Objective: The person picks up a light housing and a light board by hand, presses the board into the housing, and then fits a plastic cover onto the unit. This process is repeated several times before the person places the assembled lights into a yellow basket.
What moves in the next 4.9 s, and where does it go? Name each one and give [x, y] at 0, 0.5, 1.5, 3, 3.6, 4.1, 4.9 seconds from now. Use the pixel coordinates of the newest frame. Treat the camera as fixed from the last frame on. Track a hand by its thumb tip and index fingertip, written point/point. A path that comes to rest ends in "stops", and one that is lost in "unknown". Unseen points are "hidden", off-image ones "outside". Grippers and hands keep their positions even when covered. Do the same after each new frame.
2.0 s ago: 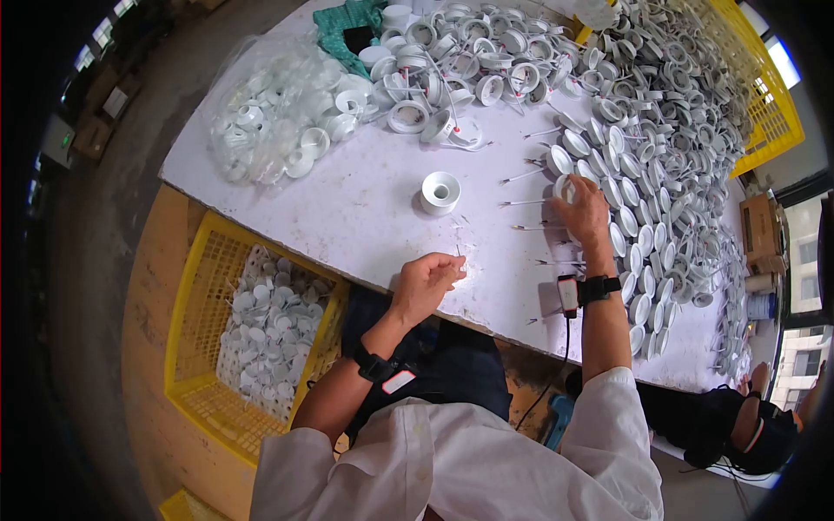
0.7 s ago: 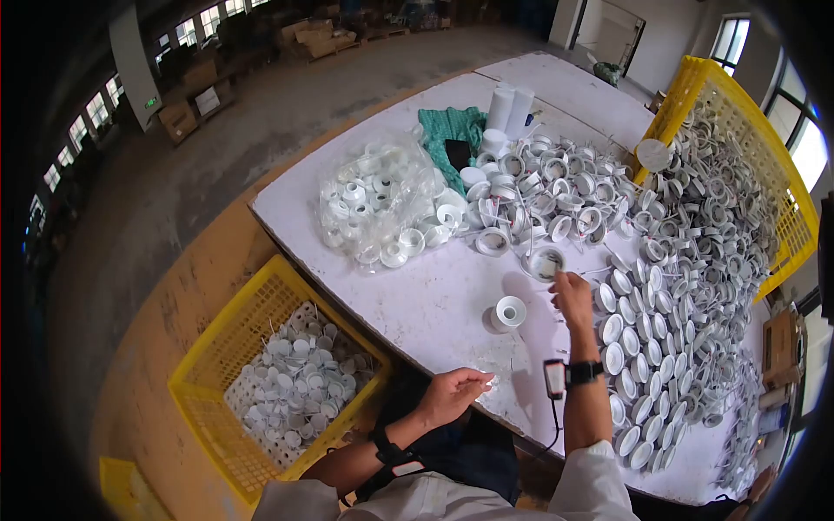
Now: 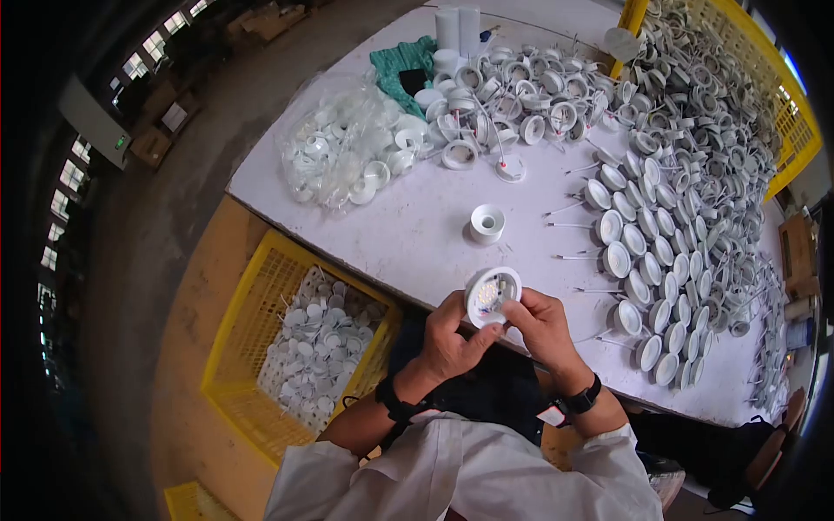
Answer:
round white light housing: [493, 294] [445, 275] [469, 275] [463, 293] [470, 298] [484, 296] [597, 289]
white plastic reflector cover: [487, 220] [487, 220] [483, 279] [469, 295] [470, 298] [484, 296] [598, 289]
left hand: [498, 326]/[487, 299] [445, 291]/[452, 289] [465, 290]/[476, 285] [450, 288]/[465, 290] [463, 305]/[468, 293] [477, 309]/[479, 296] [528, 308]/[526, 299]
right hand: [505, 301]/[493, 302] [487, 236]/[508, 202] [481, 304]/[486, 253] [465, 320]/[472, 267] [480, 292]/[475, 279] [492, 292]/[492, 277] [588, 306]/[603, 274]

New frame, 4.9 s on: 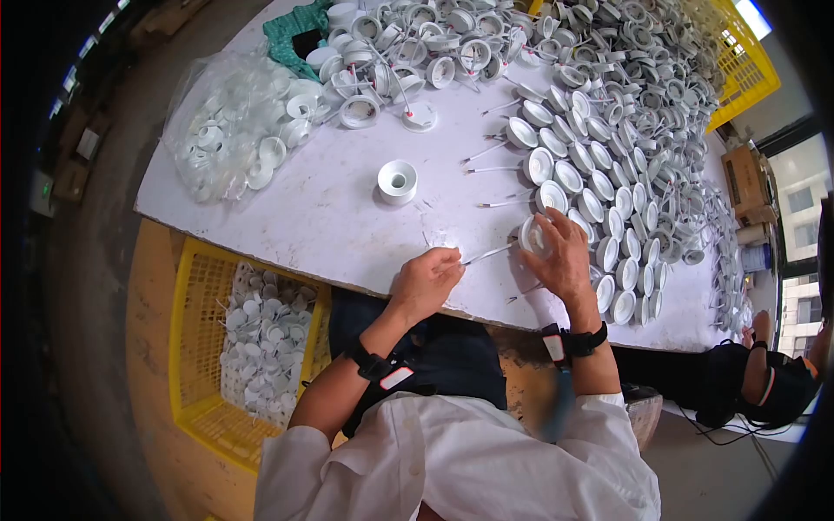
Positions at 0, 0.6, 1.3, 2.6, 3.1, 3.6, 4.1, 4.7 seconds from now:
round white light housing: [420, 116] [420, 116] [440, 120] [418, 265] [384, 270] [392, 265] [408, 255] [406, 265]
white plastic reflector cover: [397, 178] [397, 178] [397, 178] [397, 178] [395, 177] [415, 170] [407, 255] [407, 264]
left hand: [459, 269]/[455, 258] [419, 276]/[427, 271] [391, 290]/[395, 284] [414, 286]/[412, 268] [375, 288]/[379, 277] [380, 280]/[385, 269] [397, 268]/[405, 261] [393, 269]/[396, 261]
right hand: [527, 256]/[539, 219] [526, 233]/[542, 205] [438, 129]/[455, 104] [421, 263]/[426, 250] [388, 196]/[408, 155] [410, 181]/[421, 153] [411, 287]/[405, 225] [419, 255]/[416, 242]

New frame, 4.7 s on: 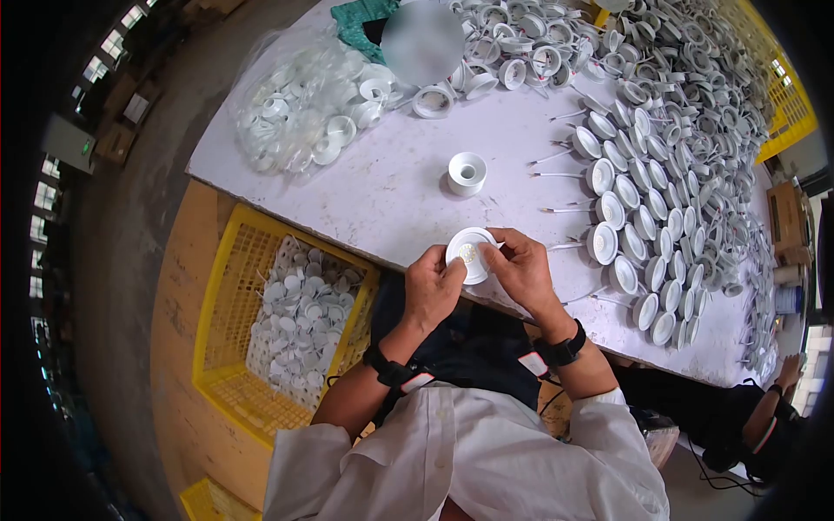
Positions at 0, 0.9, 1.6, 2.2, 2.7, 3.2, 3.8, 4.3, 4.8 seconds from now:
round white light housing: [472, 255] [503, 230] [569, 111] stops
white plastic reflector cover: [472, 255] [504, 230] [570, 110] stops
round white light housing: hidden hidden hidden [517, 40] [540, 5] [427, 176] [391, 219] [410, 238] [499, 276]
left hand: [457, 258]/[459, 251] [471, 255]/[473, 247] [453, 262]/[460, 256] [449, 263]/[457, 260] [450, 260]/[457, 254] [475, 232]/[440, 186] [399, 246]/[405, 218] [415, 258]/[421, 238] [494, 301]/[500, 279]
right hand: [484, 248]/[482, 235] [504, 259]/[501, 203] [561, 114]/[571, 99] [509, 46]/[529, 31] [543, 17]/[556, 15] [450, 222]/[454, 186] [531, 150]/[516, 130] [574, 184]/[564, 167] [733, 279]/[733, 255]

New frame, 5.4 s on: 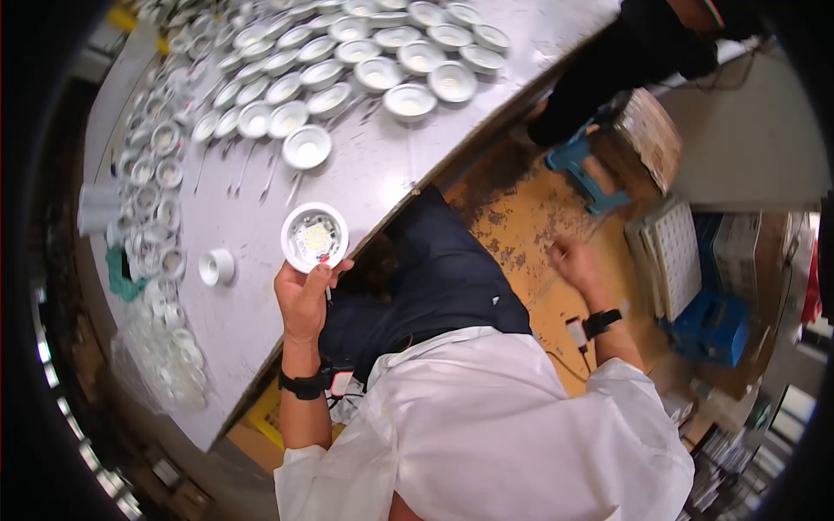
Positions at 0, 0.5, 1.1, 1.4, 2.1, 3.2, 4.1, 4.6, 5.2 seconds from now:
round white light housing: [314, 237] [391, 200] [432, 161] [534, 97] [550, 181] [536, 244] [496, 243] [483, 237] [496, 251]
assembled white downlight with wire: hidden hidden hidden hidden hidden [452, 144] [444, 141] [500, 226] [508, 235]
left hand: [321, 266]/[321, 236] [394, 232]/[394, 203] [452, 177]/[426, 168] [575, 108]/[523, 115] [592, 183]/[566, 175] [540, 245]/[529, 242] [514, 239]/[501, 238] [503, 225]/[491, 225] [514, 240]/[506, 242]
right hand: [551, 254]/[554, 240] [523, 328]/[521, 305] [522, 326]/[521, 319] [591, 270]/[588, 264] [635, 137]/[627, 134] [461, 137]/[449, 130] [451, 139]/[431, 133] [511, 222]/[484, 225] [448, 220]/[429, 220]

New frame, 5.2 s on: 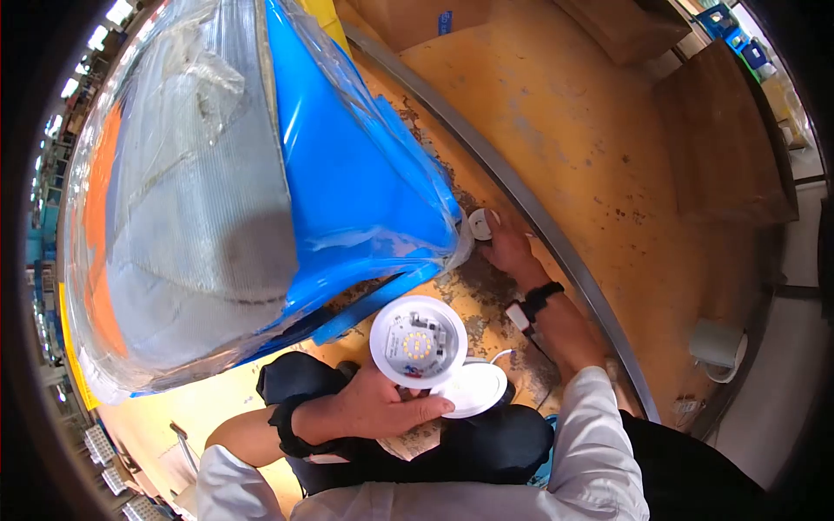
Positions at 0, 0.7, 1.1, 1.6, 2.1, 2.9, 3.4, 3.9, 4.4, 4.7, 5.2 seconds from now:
round white light housing: [418, 341] [378, 511] hidden hidden hidden hidden hidden hidden hidden hidden hidden
assembled white downlight with wire: [470, 388] outside hidden hidden hidden hidden hidden hidden hidden hidden hidden
assembled white downlight with wire: [482, 224] [520, 279] hidden hidden hidden hidden hidden hidden hidden hidden hidden
left hand: [448, 400]/[445, 372] outside unknown
right hand: [481, 246]/[487, 208] [502, 308]/[532, 239] unknown

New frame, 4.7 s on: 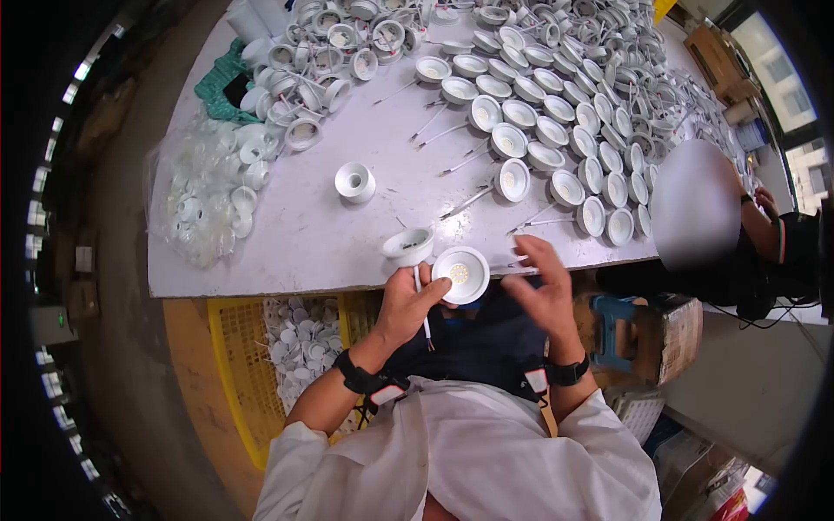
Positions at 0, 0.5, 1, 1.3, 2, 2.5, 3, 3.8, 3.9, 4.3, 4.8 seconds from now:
round white light housing: [408, 245] [441, 262] [442, 257] [417, 264] [473, 265] [491, 272] [463, 259] [363, 278] [361, 277] [365, 265] [409, 254]
assembled white downlight with wire: [460, 275] [491, 293] [541, 207] [538, 201] [538, 201] [538, 201] [538, 201] [538, 201] [538, 201] [538, 201] hidden
white plastic reflector cover: [353, 180] [353, 180] [353, 180] [353, 180] [353, 180] [353, 180] [353, 180] [350, 175] [355, 170] [373, 155] [446, 203]
left hand: [447, 280]/[428, 291] [477, 300]/[448, 309] [478, 295]/[480, 276] [452, 297]/[456, 289] [477, 302]/[476, 287] [482, 289]/[475, 282] [456, 277]/[462, 282] [362, 297]/[368, 285] [359, 294]/[367, 283] [360, 283]/[370, 272] [405, 277]/[412, 257]
right hand: [507, 280]/[520, 238] [487, 322]/[496, 261] [540, 203]/[556, 208] [542, 222]/[556, 222] [472, 309]/[485, 229] [485, 300]/[499, 240] [466, 287]/[463, 231] [353, 196]/[354, 152] [355, 192]/[356, 149] [369, 171]/[377, 148] [452, 236]/[447, 181]

